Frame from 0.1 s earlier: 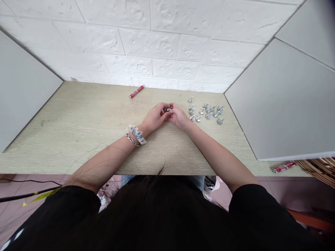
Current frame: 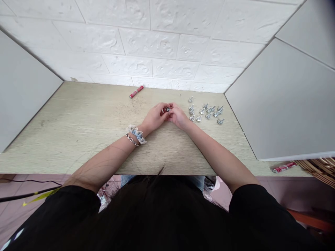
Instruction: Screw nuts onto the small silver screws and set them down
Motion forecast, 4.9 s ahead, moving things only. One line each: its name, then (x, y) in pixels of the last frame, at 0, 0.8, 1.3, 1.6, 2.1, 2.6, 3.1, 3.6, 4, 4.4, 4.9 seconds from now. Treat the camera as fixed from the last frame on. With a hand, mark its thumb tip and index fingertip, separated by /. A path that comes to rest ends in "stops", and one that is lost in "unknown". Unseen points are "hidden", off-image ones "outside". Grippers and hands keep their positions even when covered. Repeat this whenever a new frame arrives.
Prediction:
right hand: (168, 112)/(168, 107) (166, 104)/(168, 107) (166, 105)/(169, 109) (169, 112)/(169, 108) (168, 111)/(168, 108) stops

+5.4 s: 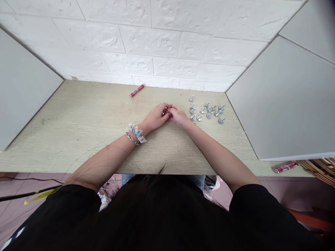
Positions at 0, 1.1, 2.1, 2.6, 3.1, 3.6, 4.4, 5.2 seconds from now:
right hand: (167, 110)/(167, 109) (166, 110)/(166, 109) (167, 110)/(166, 109) (167, 106)/(167, 107) (166, 102)/(166, 108) (169, 102)/(168, 107) (169, 109)/(170, 106) (169, 109)/(169, 106)

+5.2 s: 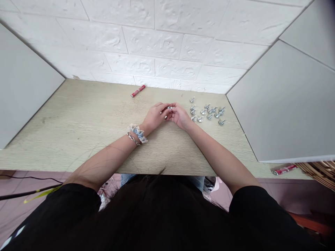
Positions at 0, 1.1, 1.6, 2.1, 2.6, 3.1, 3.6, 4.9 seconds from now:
left hand: (169, 109)/(172, 106) (170, 110)/(172, 108) (170, 114)/(173, 109) (170, 114)/(171, 111) (170, 113)/(170, 112) (169, 111)/(169, 111) (170, 112)/(173, 114) (171, 114)/(170, 113)

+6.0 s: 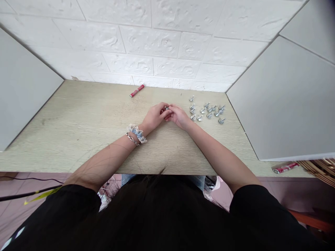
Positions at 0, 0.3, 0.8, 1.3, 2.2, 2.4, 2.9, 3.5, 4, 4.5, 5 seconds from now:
small silver screw with nut: (167, 108) (168, 109) (166, 108) (166, 108) (167, 133) (167, 133) (164, 128) (167, 114) (167, 107) stops
left hand: (169, 111)/(170, 108) (169, 111)/(171, 108) (168, 110)/(169, 108) (169, 109)/(170, 108) (164, 105)/(164, 111) (164, 106)/(167, 111) (165, 107)/(167, 111) (164, 110)/(166, 114) (165, 105)/(167, 109) (167, 104)/(166, 107) (169, 106)/(168, 110)
right hand: (167, 108)/(167, 109) (168, 104)/(166, 108) (166, 102)/(165, 111) (167, 107)/(167, 108) (161, 116)/(163, 117) (160, 124)/(166, 122) (166, 132)/(166, 130) (163, 118)/(163, 117) (165, 110)/(168, 109) (167, 104)/(169, 111) (167, 107)/(168, 108)

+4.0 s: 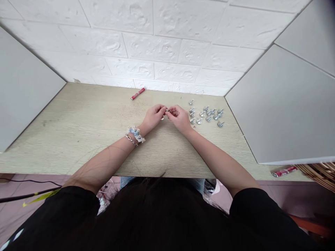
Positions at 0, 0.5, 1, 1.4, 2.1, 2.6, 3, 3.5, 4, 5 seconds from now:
right hand: (165, 113)/(168, 112) (167, 107)/(169, 114) (167, 110)/(168, 111) (169, 109)/(169, 109) (169, 108)/(170, 110) (170, 109)/(173, 107) (169, 104)/(170, 115) (172, 111)/(171, 109) (168, 108)/(170, 112) (169, 109)/(171, 108)

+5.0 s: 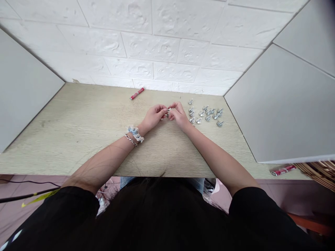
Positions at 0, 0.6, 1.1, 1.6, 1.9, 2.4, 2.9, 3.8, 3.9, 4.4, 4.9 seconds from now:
right hand: (168, 109)/(171, 108) (169, 111)/(170, 109) (170, 102)/(172, 118) (170, 105)/(171, 111) (169, 104)/(171, 118) (169, 105)/(170, 112) (169, 110)/(173, 105) (171, 103)/(171, 110) (171, 102)/(171, 115) (167, 107)/(170, 107) (168, 110)/(169, 110)

